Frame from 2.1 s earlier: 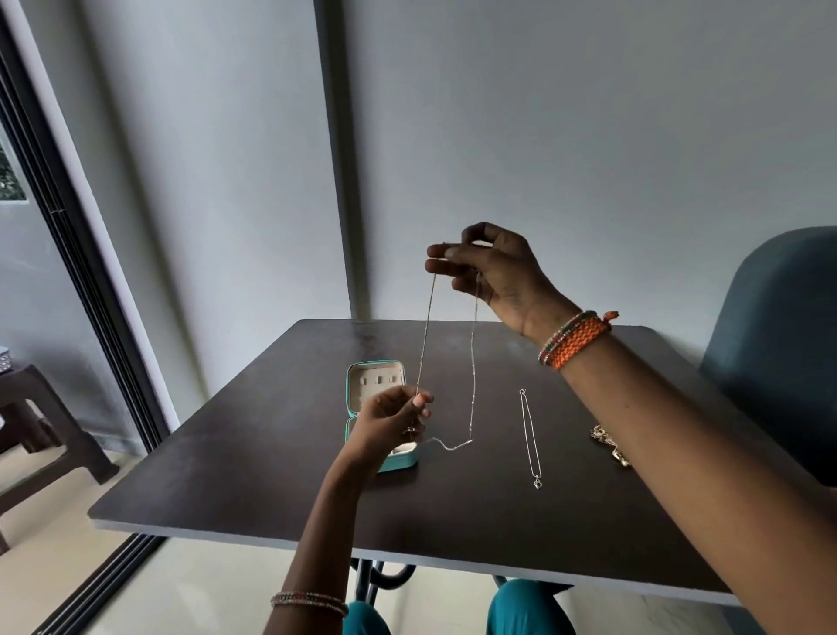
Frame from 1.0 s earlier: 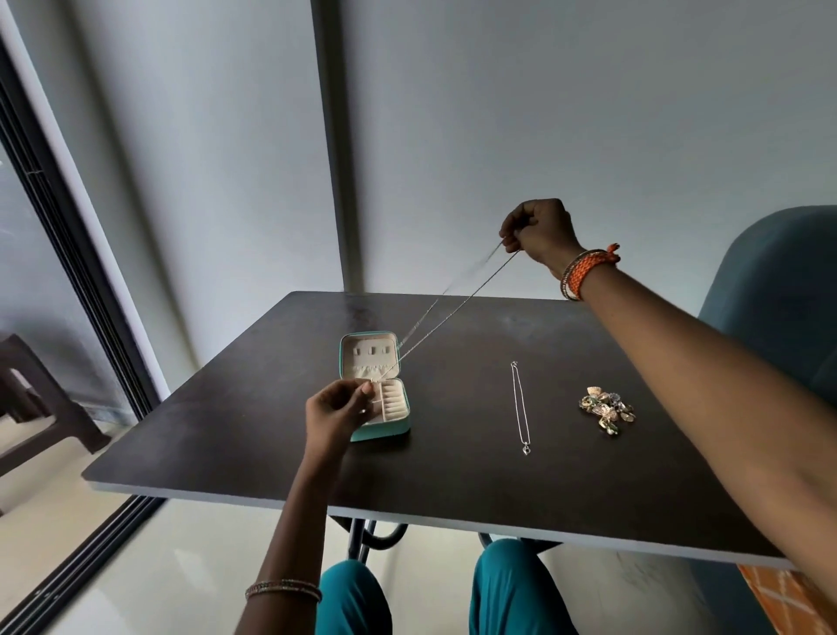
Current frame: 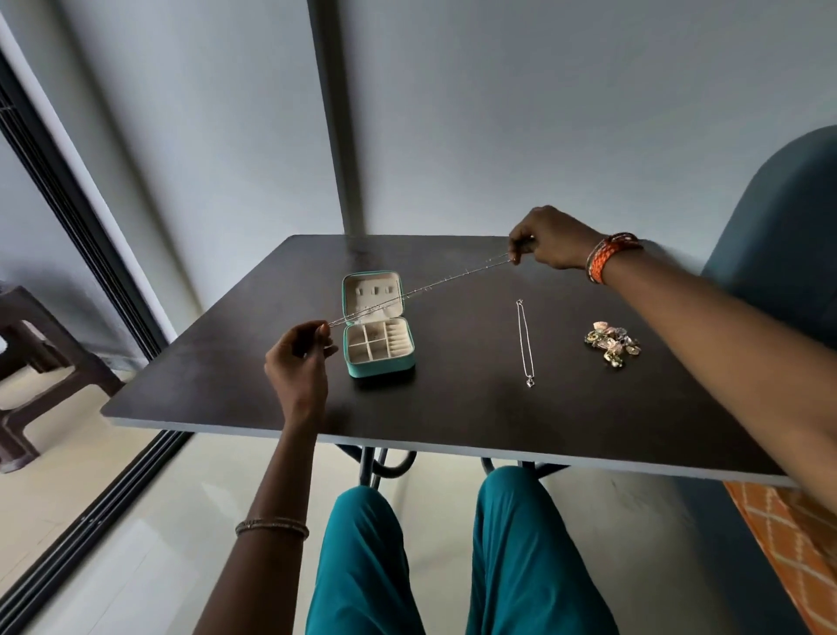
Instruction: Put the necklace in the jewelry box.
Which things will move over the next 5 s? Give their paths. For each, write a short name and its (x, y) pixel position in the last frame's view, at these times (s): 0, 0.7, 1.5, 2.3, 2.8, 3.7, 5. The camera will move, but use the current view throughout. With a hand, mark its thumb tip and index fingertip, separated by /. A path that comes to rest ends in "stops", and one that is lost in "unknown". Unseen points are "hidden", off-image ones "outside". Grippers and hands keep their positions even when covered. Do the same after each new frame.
long silver necklace with oval pendant: (421, 291) (491, 318) (477, 328) (481, 331) (480, 331) (480, 341) (480, 341)
left hand: (329, 330)/(329, 323) (470, 396)/(473, 384) (478, 390)/(477, 390) (488, 392)/(488, 393) (492, 388)/(487, 371) (358, 342)/(348, 327) (369, 329)/(380, 327)
right hand: (537, 247)/(518, 260) (502, 280)/(504, 259) (490, 278)/(479, 283) (484, 276)/(479, 279) (482, 271)/(478, 277) (373, 331)/(379, 324) (378, 327)/(374, 328)

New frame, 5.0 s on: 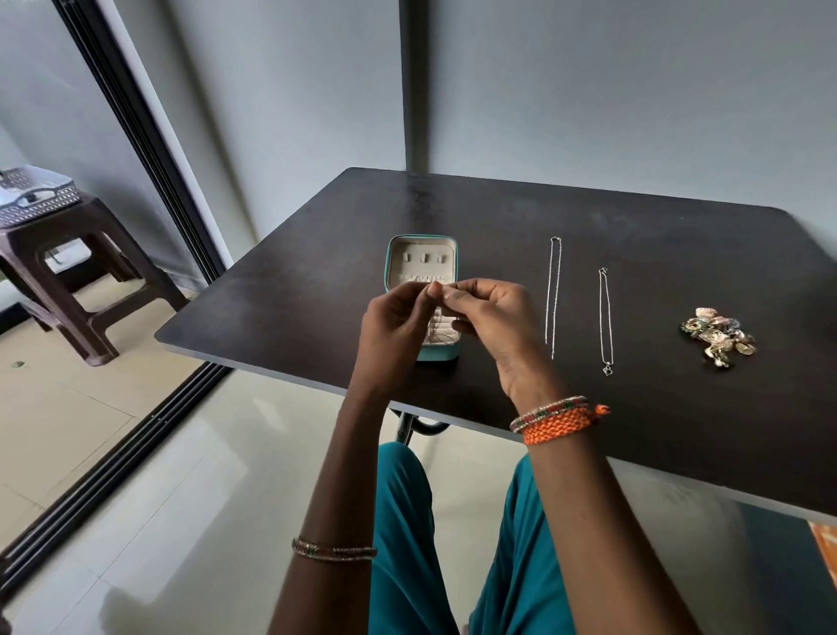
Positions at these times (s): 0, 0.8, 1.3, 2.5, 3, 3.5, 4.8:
thin plain silver chain: (441, 296) (505, 330) (511, 316) (538, 312) (524, 300) (519, 304) (520, 312)
left hand: (432, 288)/(444, 288) (463, 293)/(471, 314) (409, 282)/(417, 290) (512, 358)/(509, 376) (506, 343)/(497, 362) (508, 343)/(496, 355) (514, 352)/(501, 374)
right hand: (442, 288)/(438, 290) (525, 267)/(526, 274) (562, 280)/(553, 277) (560, 253)/(549, 253) (531, 259)/(522, 260) (526, 267)/(519, 269) (512, 271)/(524, 265)

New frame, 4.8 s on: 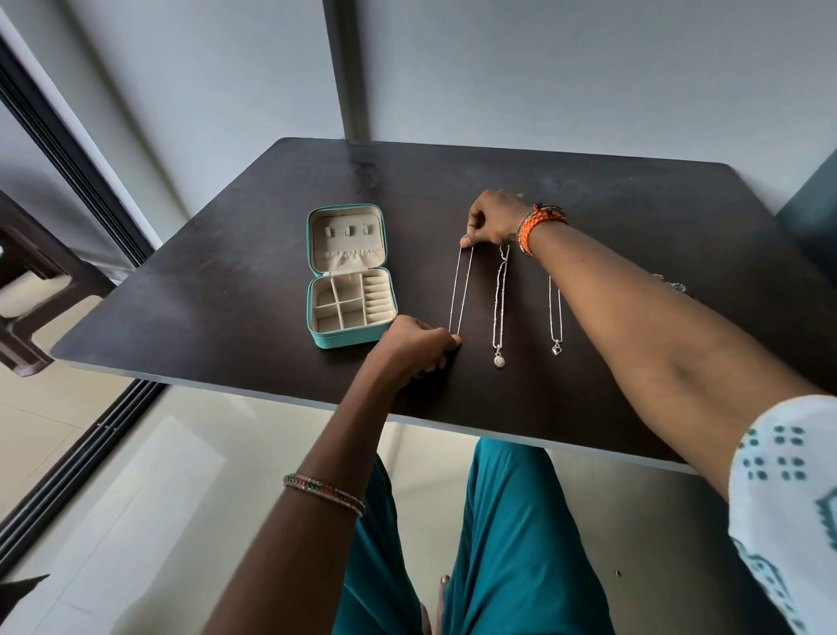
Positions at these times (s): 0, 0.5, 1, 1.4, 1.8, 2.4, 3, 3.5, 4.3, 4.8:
left hand: (459, 334)/(446, 360) (457, 318)/(443, 354) (505, 366)/(501, 349) (504, 367)/(500, 352) (506, 369)/(502, 357) (503, 370)/(503, 356) (501, 367)/(501, 344) (559, 222)/(561, 219) (491, 213)/(522, 204) (465, 226)/(463, 222)
right hand: (458, 244)/(471, 237) (528, 199)/(505, 205) (541, 233)/(510, 217) (524, 223)/(502, 213) (523, 227)/(507, 218) (525, 219)/(506, 208) (544, 211)/(523, 202) (567, 225)/(556, 228) (568, 237)/(550, 235) (559, 223)/(541, 227)

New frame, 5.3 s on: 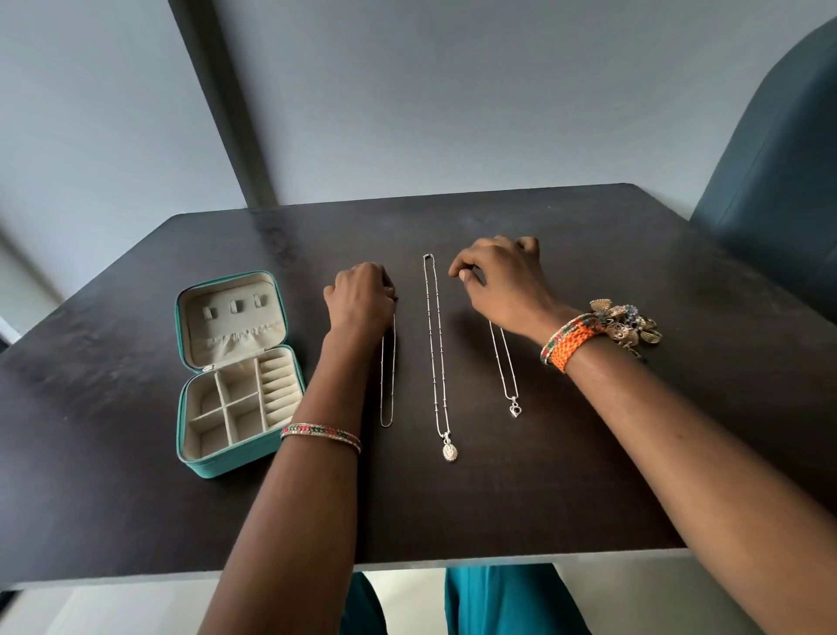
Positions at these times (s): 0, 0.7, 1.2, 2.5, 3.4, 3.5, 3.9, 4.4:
thin plain silver chain: (388, 359) (412, 335) (412, 306) (455, 263) (448, 250) (449, 248) (443, 220) (423, 227)
left hand: (381, 289)/(387, 287) (426, 259)/(430, 252) (402, 210)/(412, 208) (428, 230)/(448, 252) (425, 208)/(454, 242) (439, 227)/(456, 250) (418, 208)/(431, 211) (420, 228)/(427, 214)
right hand: (467, 265)/(450, 271) (434, 260)/(432, 252) (422, 256)/(412, 264) (464, 217)/(454, 225) (452, 244)/(443, 248) (459, 233)/(452, 238) (439, 244)/(442, 252) (426, 264)/(426, 264)

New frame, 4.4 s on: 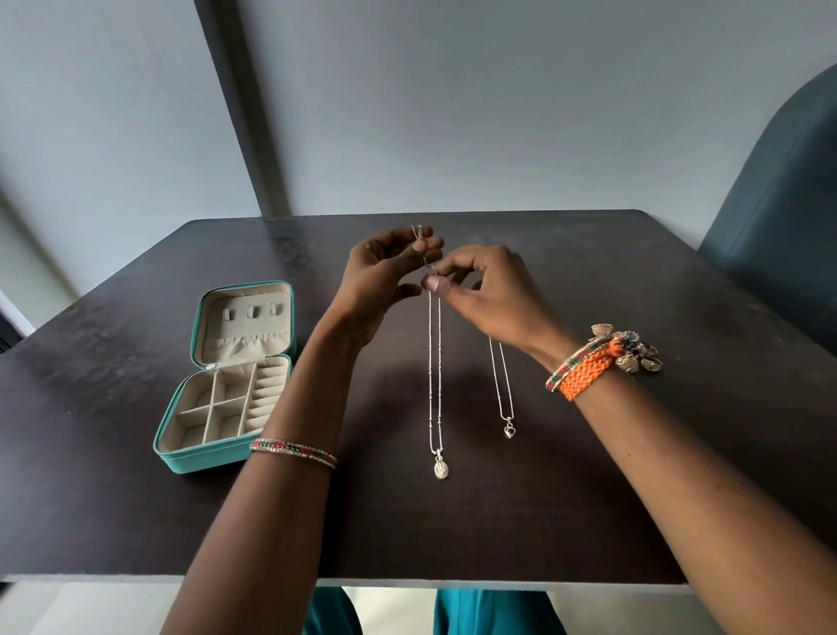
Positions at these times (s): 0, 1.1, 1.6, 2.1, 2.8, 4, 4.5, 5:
thin plain silver chain: (422, 246) (446, 252) (460, 268) (456, 259) (424, 275) (273, 292) (202, 318) (202, 315)
teal jewelry box: (238, 369) (238, 369) (238, 369) (238, 369) (238, 369) (264, 360) (268, 363) (271, 361)
left hand: (425, 245)/(432, 232) (449, 250)/(453, 263) (466, 266)/(468, 282) (462, 263)/(463, 270) (421, 282)/(414, 281) (191, 295)/(211, 326) (197, 291)/(219, 292) (193, 289)/(215, 288)
right hand: (429, 280)/(429, 281) (462, 256)/(457, 255) (470, 261)/(459, 261) (465, 269)/(459, 269) (436, 260)/(433, 272) (269, 272)/(268, 279) (194, 310)/(199, 313) (191, 281)/(205, 284)

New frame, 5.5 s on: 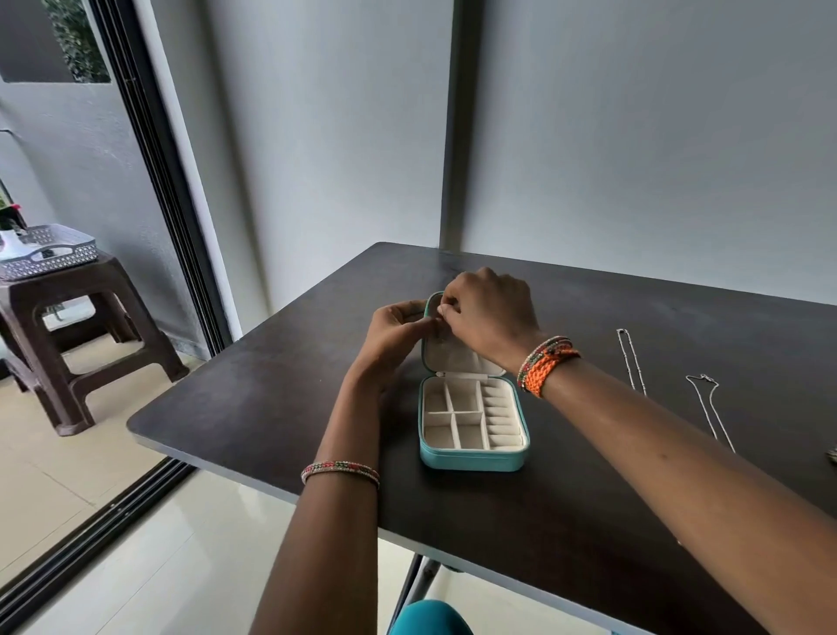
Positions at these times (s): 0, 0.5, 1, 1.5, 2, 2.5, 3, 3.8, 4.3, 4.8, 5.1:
teal jewelry box: (469, 380) (470, 379) (468, 378) (466, 380) (465, 378) (458, 373) (456, 369) (459, 371) (460, 373) (458, 374) (470, 380)
left hand: (438, 327)/(443, 309) (437, 330)/(441, 313) (434, 306)/(438, 306) (432, 309)/(440, 310) (436, 314)/(441, 310) (427, 307)/(430, 304) (421, 309)/(424, 301) (419, 292)/(435, 296) (416, 290)/(434, 303) (421, 294)/(443, 290) (435, 298)/(453, 289)
right hand: (440, 295)/(447, 296) (454, 310)/(456, 306) (453, 296)/(457, 305) (449, 300)/(453, 308) (452, 298)/(456, 307) (442, 329)/(446, 346) (428, 340)/(440, 354) (442, 349)/(430, 332) (449, 335)/(434, 329) (527, 329)/(497, 315) (464, 348)/(449, 342)

